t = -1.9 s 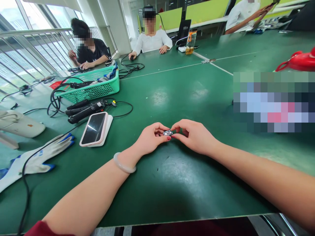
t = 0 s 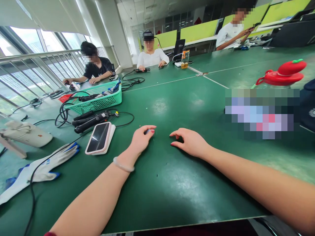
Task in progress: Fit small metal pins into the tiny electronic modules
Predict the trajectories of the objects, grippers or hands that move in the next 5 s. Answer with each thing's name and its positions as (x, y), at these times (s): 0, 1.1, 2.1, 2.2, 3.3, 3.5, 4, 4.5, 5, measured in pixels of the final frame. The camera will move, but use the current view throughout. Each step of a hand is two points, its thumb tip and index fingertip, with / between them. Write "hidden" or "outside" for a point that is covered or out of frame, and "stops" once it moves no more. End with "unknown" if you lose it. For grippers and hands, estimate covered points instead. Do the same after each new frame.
tiny grey electronic module: hidden hidden (159, 140) (159, 140) (166, 139) (159, 134) (158, 135) (160, 136) (165, 139)
left hand: (153, 131)/(154, 128) (160, 141)/(166, 137) (164, 141)/(167, 141) (164, 140)/(167, 140) (166, 143)/(169, 132) (161, 137)/(163, 131) (161, 138)/(162, 133) (163, 140)/(161, 135) (169, 145)/(167, 137)
right hand: (172, 142)/(171, 137) (170, 148)/(166, 141) (173, 141)/(171, 143) (173, 141)/(171, 143) (172, 140)/(165, 129) (171, 141)/(167, 140) (166, 145)/(168, 147) (169, 140)/(169, 144) (168, 140)/(168, 142)

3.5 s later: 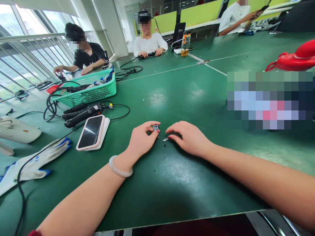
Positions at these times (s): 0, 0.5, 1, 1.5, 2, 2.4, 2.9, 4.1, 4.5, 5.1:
tiny grey electronic module: (156, 127) (156, 128) (158, 130) (163, 133) (157, 130) (158, 132) (162, 135) stops
left hand: (159, 131)/(161, 125) (159, 131)/(159, 127) (161, 133)/(159, 129) (168, 139)/(165, 131) (158, 134)/(157, 129) (159, 135)/(158, 131) (166, 140)/(163, 134) (163, 138)/(160, 133) stops
right hand: (169, 135)/(166, 133) (164, 139)/(166, 141) (167, 134)/(167, 138) (166, 134)/(166, 136) (162, 142)/(166, 142) (164, 138)/(166, 141) (167, 133)/(166, 135) (172, 137)/(173, 139) (171, 135)/(171, 140) (174, 138)/(175, 141)

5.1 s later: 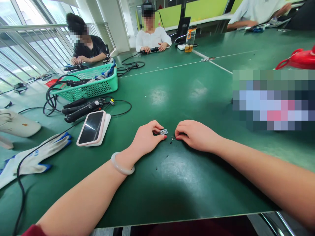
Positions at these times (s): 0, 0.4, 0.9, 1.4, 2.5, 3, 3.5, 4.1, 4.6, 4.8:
tiny grey electronic module: (163, 132) (164, 132) (166, 133) (168, 135) (167, 131) (167, 130) (168, 130) (168, 131) (169, 134) (171, 136)
left hand: (166, 136)/(163, 131) (166, 136)/(164, 131) (168, 138)/(165, 132) (173, 142)/(168, 135) (171, 138)/(165, 131) (173, 135)/(164, 130) (172, 136)/(167, 130) (171, 137)/(167, 131) (173, 141)/(168, 133) (174, 143)/(169, 135)
right hand: (177, 136)/(178, 139) (175, 131)/(174, 135) (173, 133)/(173, 137) (174, 133)/(172, 137) (172, 132)/(172, 134) (175, 131)/(172, 132) (177, 142)/(179, 141) (177, 141)/(178, 142) (182, 131)/(182, 135) (184, 129)/(182, 134)

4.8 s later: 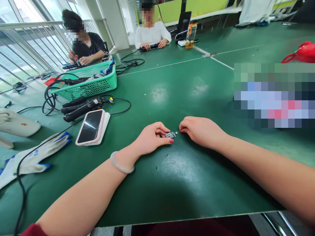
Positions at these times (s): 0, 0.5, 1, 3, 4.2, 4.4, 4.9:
left hand: (173, 142)/(168, 134) (174, 142)/(168, 134) (173, 140)/(168, 132) (123, 116)/(123, 116) (163, 126)/(169, 123) (159, 123)/(164, 120) (161, 125)/(166, 122)
right hand: (184, 128)/(182, 132) (178, 130)/(174, 135) (173, 135)/(174, 132) (179, 123)/(178, 127) (171, 132)/(171, 132) (167, 141)/(164, 132) (172, 132)/(171, 134)

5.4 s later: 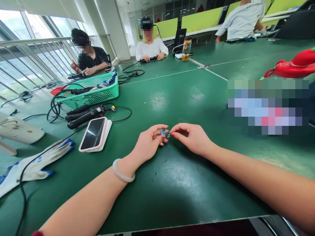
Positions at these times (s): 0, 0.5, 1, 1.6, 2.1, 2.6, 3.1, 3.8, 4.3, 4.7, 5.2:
tiny grey electronic module: (163, 133) (167, 134) (168, 136) (167, 137) (166, 138) (164, 136) (155, 134) (160, 130) (160, 133) (165, 134) (166, 137)
left hand: (164, 136)/(167, 127) (168, 140)/(170, 128) (170, 142)/(171, 124) (172, 142)/(172, 124) (170, 142)/(173, 124) (167, 139)/(171, 123) (159, 134)/(162, 130) (161, 133)/(164, 127) (164, 135)/(167, 129) (165, 137)/(169, 131) (171, 143)/(172, 134)
right hand: (172, 133)/(170, 135) (172, 134)/(172, 132) (172, 133)/(171, 130) (170, 134)/(167, 132) (170, 136)/(167, 132) (170, 135)/(166, 131) (167, 142)/(162, 138) (168, 142)/(169, 144) (171, 141)/(172, 143) (174, 135)/(172, 138) (171, 137)/(170, 139)

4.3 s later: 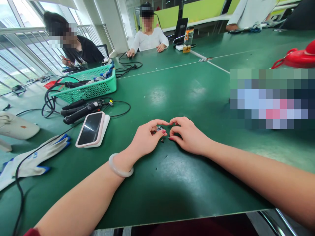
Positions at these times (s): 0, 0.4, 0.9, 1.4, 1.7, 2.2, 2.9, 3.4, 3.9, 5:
tiny grey electronic module: (160, 129) (165, 130) (167, 133) (160, 127) (156, 126) (158, 127) (166, 135) (166, 134) (161, 131) (166, 136)
left hand: (164, 131)/(167, 125) (166, 133)/(170, 126) (171, 139)/(172, 130) (161, 131)/(163, 124) (159, 129)/(160, 123) (162, 130)/(161, 125) (170, 140)/(169, 134) (171, 140)/(170, 133) (164, 135)/(164, 129) (172, 142)/(170, 136)
right hand: (171, 137)/(172, 139) (174, 130)/(172, 133) (172, 133)/(171, 135) (169, 135)/(167, 135) (166, 140)/(163, 139) (167, 139)/(167, 139) (171, 132)/(170, 136) (171, 132)/(171, 135) (167, 143)/(166, 144) (171, 134)/(169, 138)

